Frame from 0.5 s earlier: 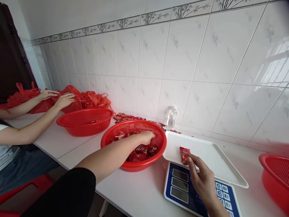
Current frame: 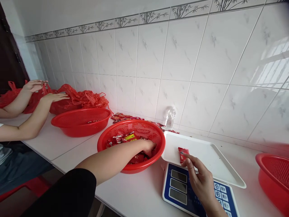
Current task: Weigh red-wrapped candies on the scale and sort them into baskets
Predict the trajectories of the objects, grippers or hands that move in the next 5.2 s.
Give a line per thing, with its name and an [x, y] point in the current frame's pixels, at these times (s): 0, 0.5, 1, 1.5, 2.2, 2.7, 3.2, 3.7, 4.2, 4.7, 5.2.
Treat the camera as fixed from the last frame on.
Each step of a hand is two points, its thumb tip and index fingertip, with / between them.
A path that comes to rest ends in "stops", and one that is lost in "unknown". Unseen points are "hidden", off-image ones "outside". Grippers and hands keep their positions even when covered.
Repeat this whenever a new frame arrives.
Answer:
handful of red-wrapped candies: hidden hidden [154, 122] [173, 125] [174, 145] [179, 147] [177, 146] [180, 141] [181, 150] stops
left hand: [152, 159]/[154, 153] [146, 142]/[152, 141] [157, 124]/[158, 122] [177, 127]/[176, 124] [179, 137]/[180, 138] [176, 149]/[179, 146] [178, 151]/[177, 136] [176, 135]/[181, 132] [174, 139]/[177, 136] unknown
right hand: [187, 161]/[183, 158] [188, 162]/[183, 157] [190, 161]/[185, 157] [191, 159]/[187, 154] [194, 156]/[189, 152] [194, 156]/[189, 152] [194, 156]/[189, 152] [195, 155]/[189, 151] [195, 156]/[189, 151] [202, 156]/[196, 151] [204, 155]/[197, 150]

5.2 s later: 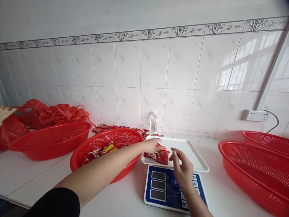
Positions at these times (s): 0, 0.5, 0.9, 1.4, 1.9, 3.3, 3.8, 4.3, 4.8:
red candy packet: [163, 157] [165, 155] [166, 147] [169, 148] [167, 150] [167, 154] stops
handful of red-wrapped candies: [156, 153] [162, 153] [164, 149] [165, 151] [164, 151] [156, 151] stops
left hand: [165, 149]/[163, 143] [168, 165]/[165, 152] [169, 154]/[166, 146] [170, 146]/[170, 146] [169, 145]/[169, 148] [128, 166]/[133, 163] [133, 155]/[137, 149] [136, 144]/[136, 142] [129, 160]/[132, 155]
right hand: [174, 154]/[171, 150] [174, 153]/[170, 151] [172, 150]/[175, 142] [171, 151]/[172, 145] [169, 153]/[173, 143] [169, 154]/[167, 151] stops

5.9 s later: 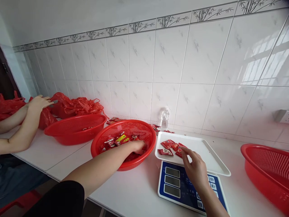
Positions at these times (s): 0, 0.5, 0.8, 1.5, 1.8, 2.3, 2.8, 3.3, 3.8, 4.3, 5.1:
handful of red-wrapped candies: [169, 147] [169, 147] [169, 147] [169, 147] [168, 145] [168, 144] [167, 142] [169, 142] [209, 139] outside outside
left hand: [142, 155]/[144, 153] [146, 134]/[146, 134] [162, 136]/[164, 136] [163, 154]/[165, 147] [162, 151]/[159, 139] [160, 149]/[157, 137] [161, 148]/[159, 138] [161, 148]/[159, 137] [161, 147]/[160, 137] [162, 147]/[160, 137] [128, 161]/[132, 154]
right hand: [183, 152]/[180, 150] [185, 151]/[182, 148] [186, 150]/[183, 148] [179, 151]/[178, 145] [165, 150]/[169, 138] [165, 146]/[165, 140] [165, 146]/[166, 136] [167, 145]/[171, 140] [206, 141]/[214, 136] outside [223, 160]/[223, 157]

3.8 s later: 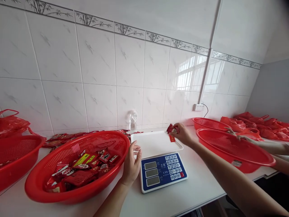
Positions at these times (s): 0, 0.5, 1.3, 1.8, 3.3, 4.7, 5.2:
red mesh basket of candies: [79, 167] [79, 167] [91, 167] [87, 169] [97, 167] stops
handful of red-wrapped candies: [172, 131] [207, 131] [206, 143] stops
handful of red and orange candies: hidden hidden hidden hidden [134, 137] [152, 145] [152, 145]
left hand: [140, 151]/[137, 142] [141, 151]/[137, 142] [104, 185]/[108, 173] [92, 213]/[100, 203] [134, 143]/[133, 136] unknown
right hand: [170, 133]/[174, 129] [203, 130]/[209, 129] [181, 143]/[180, 141] [180, 145]/[179, 143] [181, 144]/[180, 142] stops

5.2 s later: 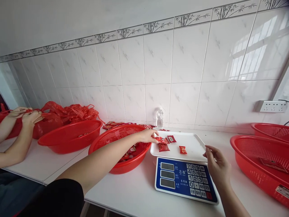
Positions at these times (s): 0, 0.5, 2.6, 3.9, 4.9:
handful of red and orange candies: [167, 143] [167, 143] [167, 143] [188, 142] [172, 137]
small orange-red candy: [158, 139] [157, 145] [157, 145] hidden hidden
left hand: [157, 136]/[156, 133] [155, 136]/[154, 132] [128, 126]/[128, 120] [192, 148]/[188, 143] [171, 146]/[171, 142]

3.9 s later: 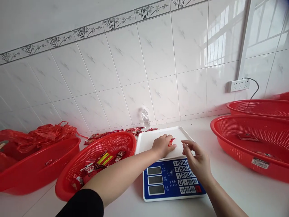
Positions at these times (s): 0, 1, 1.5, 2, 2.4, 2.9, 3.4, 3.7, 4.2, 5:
handful of red and orange candies: [171, 142] [152, 142] [55, 139] [33, 175] stops
handful of red-wrapped candies: hidden hidden hidden hidden hidden hidden hidden hidden [131, 141] [149, 152]
left hand: [177, 146]/[173, 141] [154, 151]/[154, 147] [66, 142]/[61, 135] [110, 161]/[112, 149] unknown

